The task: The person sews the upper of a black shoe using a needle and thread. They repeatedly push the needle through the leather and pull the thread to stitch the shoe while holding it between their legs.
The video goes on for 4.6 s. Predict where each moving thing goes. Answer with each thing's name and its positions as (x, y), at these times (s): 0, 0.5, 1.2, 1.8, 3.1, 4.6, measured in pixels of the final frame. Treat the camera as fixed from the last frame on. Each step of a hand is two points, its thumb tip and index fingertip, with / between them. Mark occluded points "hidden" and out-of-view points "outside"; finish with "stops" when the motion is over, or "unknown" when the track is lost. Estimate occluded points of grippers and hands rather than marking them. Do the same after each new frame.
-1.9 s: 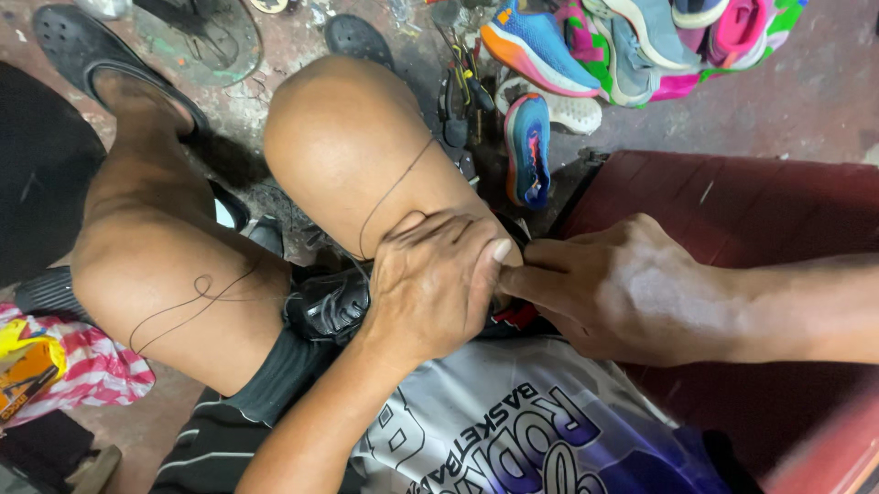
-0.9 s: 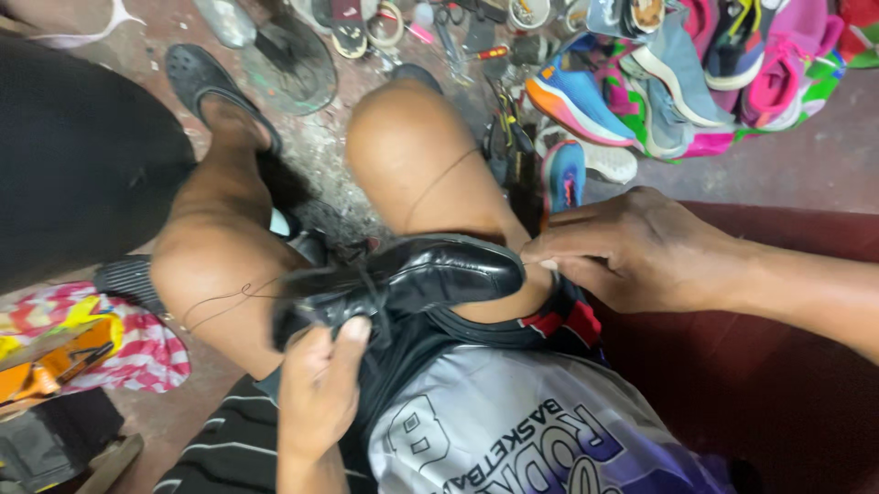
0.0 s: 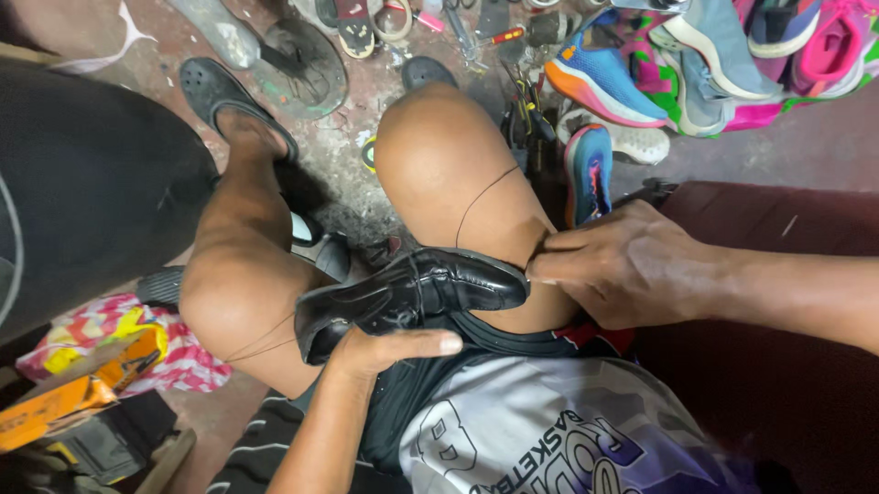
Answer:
brass-handled stitching awl: hidden hidden (524, 266) (567, 235) (592, 236) hidden
black sewing thread: (261, 343) (261, 343) (261, 343) (243, 347) (241, 350) (271, 339)
left hand: (450, 347)/(454, 284) (479, 299)/(485, 281) (441, 321)/(453, 260) (277, 381)/(243, 369) (307, 384)/(321, 377) (443, 299)/(458, 274)
right hand: (575, 284)/(537, 280) (549, 304)/(527, 282) (543, 263)/(534, 262) (547, 257)/(538, 244) (575, 247)/(547, 238) (520, 322)/(510, 308)

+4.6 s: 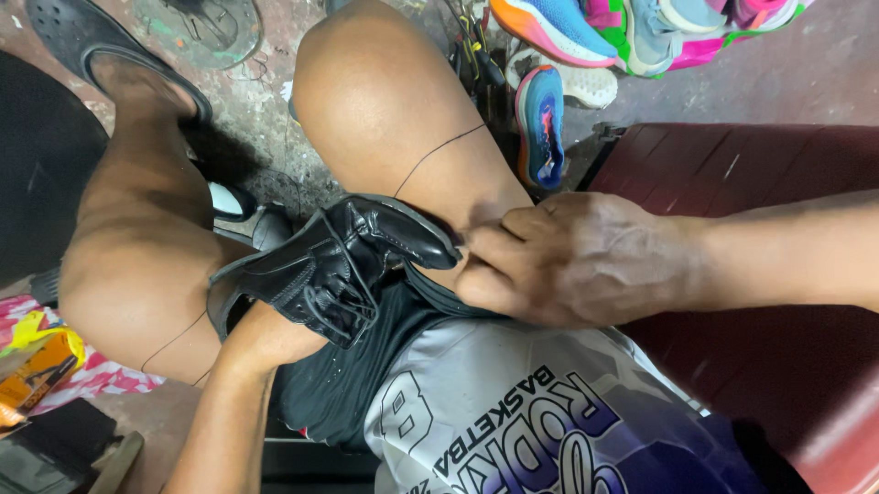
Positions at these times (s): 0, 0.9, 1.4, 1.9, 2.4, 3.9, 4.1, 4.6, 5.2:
black leather lace-up shoe: (334, 263) (341, 265) (332, 258) (345, 261) (352, 257) (354, 254) (353, 248) (344, 260) (344, 254)
brass-handled stitching awl: hidden hidden hidden (499, 214) (531, 190) (545, 181) (529, 192) (519, 202) (536, 189)
black sewing thread: (176, 339) (172, 335) (166, 329) (174, 326) (183, 319) (163, 344) (167, 331) (158, 334) (154, 337)
left hand: (395, 260)/(410, 229) (376, 287)/(404, 242) (350, 279)/(356, 238) (350, 293)/(350, 250) (130, 423)/(96, 439) (288, 318)/(299, 312) (308, 306)/(308, 300) (307, 350)/(285, 342) (262, 332)/(273, 324)
right hand: (486, 276)/(473, 261) (520, 242)/(487, 216) (513, 242)/(486, 223) (525, 215)/(512, 205) (517, 224)/(513, 189) (523, 206)/(510, 186) (521, 218)/(520, 192) (510, 212)/(508, 198) (509, 224)/(498, 202)

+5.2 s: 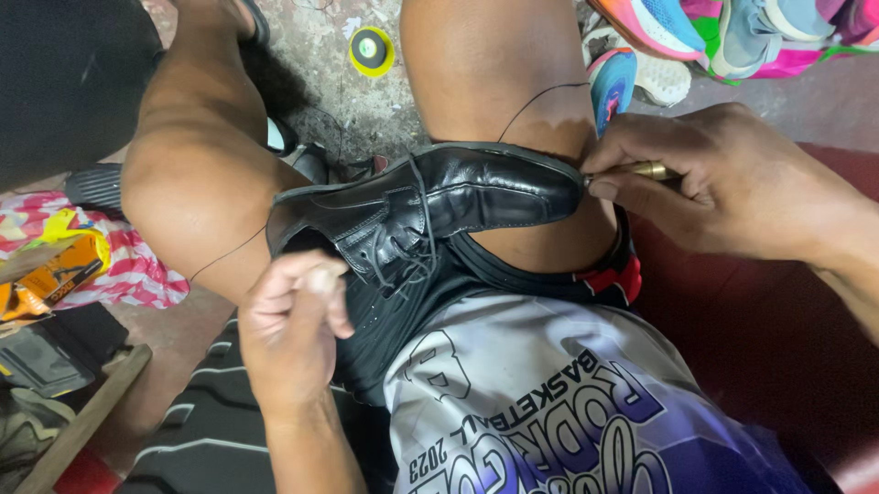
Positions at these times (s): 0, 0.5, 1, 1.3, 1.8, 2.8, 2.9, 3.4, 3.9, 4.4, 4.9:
black leather lace-up shoe: (422, 206) (426, 210) (425, 210) (423, 210) (406, 216) (402, 208) (403, 213) (406, 211) stops
brass-handled stitching awl: (640, 170) (642, 174) (634, 172) (628, 181) (578, 191) (566, 200) (565, 201) hidden hidden hidden hidden
left hand: (322, 272)/(332, 266) (336, 300)/(329, 282) (340, 274)/(347, 267) (363, 270)/(389, 239) (408, 250)/(416, 223) (433, 223)/(447, 195) (428, 232)/(443, 193) (416, 242)/(432, 196) (417, 240)/(431, 199) (411, 249)/(423, 212) (405, 254)/(416, 220)
right hand: (601, 202)/(594, 178) (607, 199)/(602, 177) (604, 200)/(600, 179) (605, 202)/(603, 181) (609, 197)/(599, 184) (588, 221)/(581, 197) (589, 224)/(596, 199) (599, 205)/(591, 177) (586, 202)/(591, 185) (589, 199)/(600, 187) (596, 195)/(606, 189)

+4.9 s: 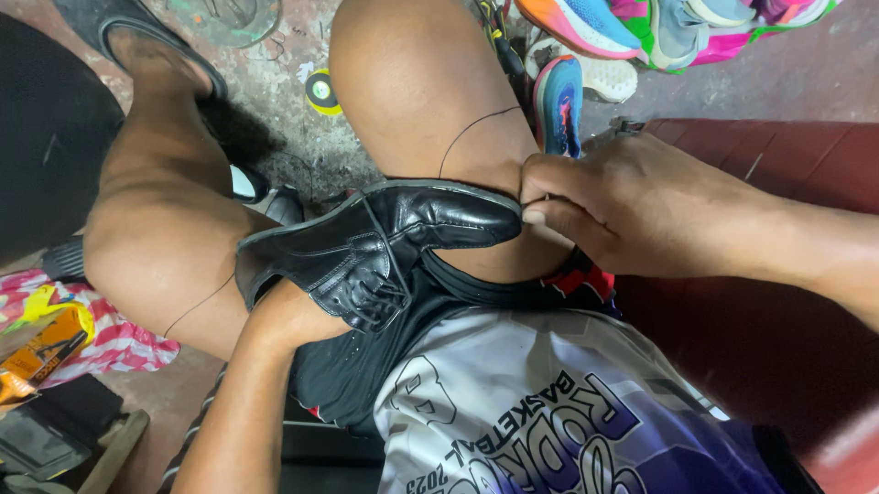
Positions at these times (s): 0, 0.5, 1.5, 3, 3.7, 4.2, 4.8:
brass-handled stitching awl: hidden (533, 208) (530, 205) (567, 180) (568, 167) (567, 180) (552, 198)
black sewing thread: (200, 303) (201, 305) (204, 299) (177, 330) (186, 323) (180, 330) (187, 327)
left hand: (376, 289)/(382, 254) (379, 282)/(385, 251) (374, 269)/(383, 237) (283, 346)/(252, 350) (289, 361)/(272, 362) (254, 356)/(265, 342) (323, 304)/(343, 272)
right hand: (533, 215)/(542, 206) (542, 218)/(556, 218) (537, 219)/(539, 207) (548, 205)/(528, 184) (557, 189)/(537, 176) (552, 200)/(532, 180) (544, 224)/(532, 202)

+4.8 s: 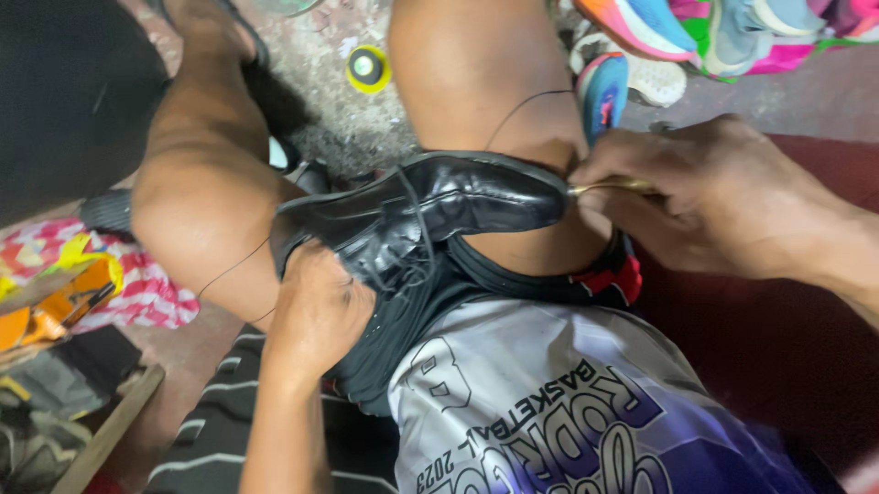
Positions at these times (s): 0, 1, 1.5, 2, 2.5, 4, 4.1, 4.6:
black leather lace-up shoe: (416, 215) (406, 224) (405, 219) (398, 229) (380, 223) (395, 212) (395, 212) (390, 199)
brass-handled stitching awl: (613, 185) (574, 203) (562, 203) hidden hidden (649, 123) (638, 102) (639, 126)
black sewing thread: (233, 266) (237, 264) (235, 261) (232, 264) (226, 261) (543, 97) (538, 97) (520, 172)
left hand: (362, 265)/(386, 236) (406, 253)/(416, 225) (407, 248)/(416, 215) (395, 259)/(401, 226) (382, 265)/(389, 236) (539, 180)/(539, 155) (531, 179)/(528, 146) (497, 184)/(497, 141)
right hand: (600, 211)/(591, 188) (582, 215)/(592, 204) (577, 219)/(584, 194) (602, 212)/(593, 192) (576, 214)/(571, 183) (602, 172)/(602, 139) (593, 144)/(587, 108) outside

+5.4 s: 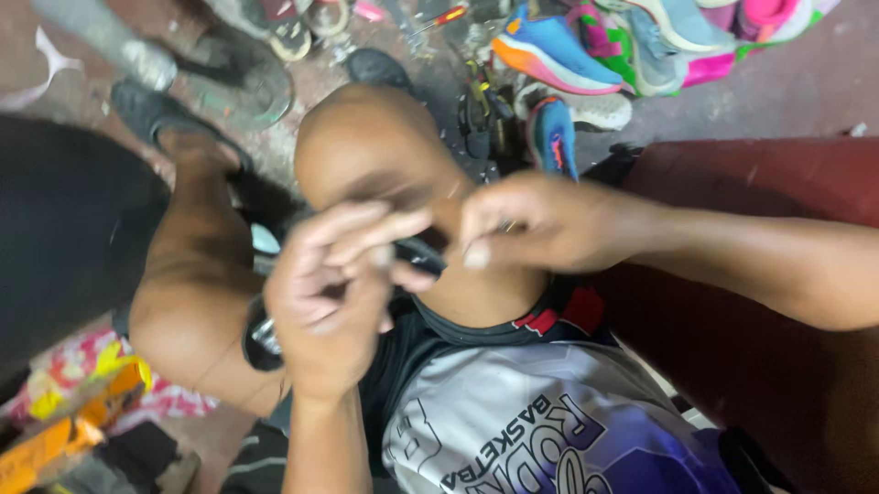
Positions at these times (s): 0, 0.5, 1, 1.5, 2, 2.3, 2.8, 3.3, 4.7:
black leather lace-up shoe: (275, 327) (294, 322) (297, 326) (286, 335) (344, 299) (344, 299) (341, 303) (332, 304) (334, 304)
brass-handled stitching awl: (511, 226) (503, 232) (480, 253) (461, 272) (485, 219) (493, 210) (487, 229) (471, 233) (470, 223)
black sewing thread: (442, 247) (420, 268) (467, 280) (462, 288) (223, 371) (224, 374) (215, 387) (247, 367) (205, 386)
left hand: (383, 249)/(374, 204) (471, 297)/(423, 183) (480, 293)/(401, 173) (466, 284)/(385, 172) (261, 415)/(223, 409) (314, 391)/(288, 394) (299, 372)/(284, 368) (193, 461)/(169, 472) (240, 428)/(240, 413)
right hand: (471, 258)/(469, 255) (478, 272)/(481, 258) (600, 100)/(579, 56) (505, 249)/(469, 208) (469, 282)/(439, 210) (461, 273)/(437, 210) (451, 286)/(424, 221) (437, 282)/(407, 226) (445, 278)/(415, 219)

